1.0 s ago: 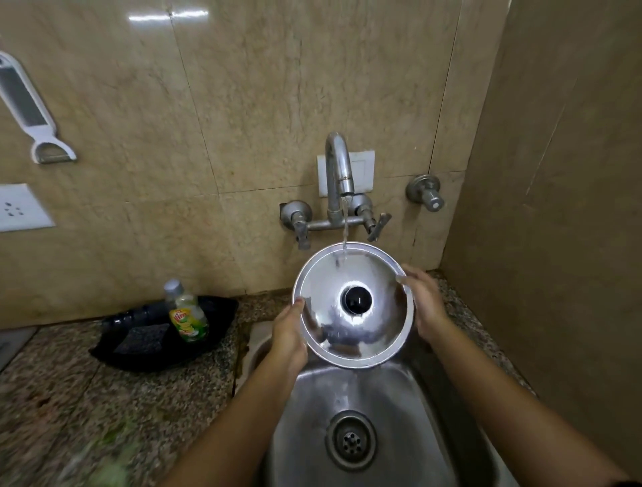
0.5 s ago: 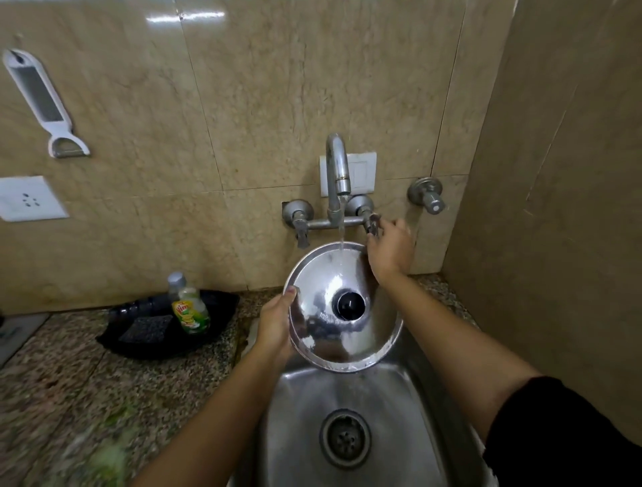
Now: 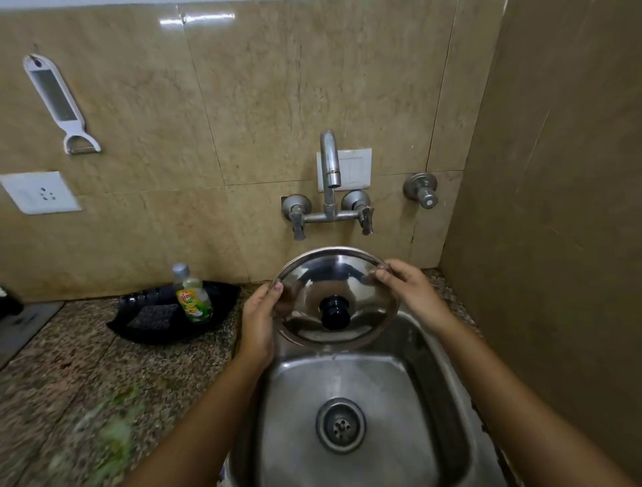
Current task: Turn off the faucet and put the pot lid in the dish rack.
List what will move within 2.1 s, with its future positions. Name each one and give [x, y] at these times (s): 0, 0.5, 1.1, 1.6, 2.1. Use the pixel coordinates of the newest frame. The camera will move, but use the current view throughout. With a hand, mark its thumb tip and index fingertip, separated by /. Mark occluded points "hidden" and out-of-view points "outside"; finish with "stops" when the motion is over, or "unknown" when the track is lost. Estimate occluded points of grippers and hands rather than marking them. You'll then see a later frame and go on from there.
steel pot lid with black knob: [335, 300] [296, 290] [21, 241] outside outside
left hand: [282, 286]/[292, 283] [218, 299]/[228, 287] outside outside outside
right hand: [377, 272]/[368, 277] [337, 253]/[330, 261] [85, 226]/[69, 224] outside outside

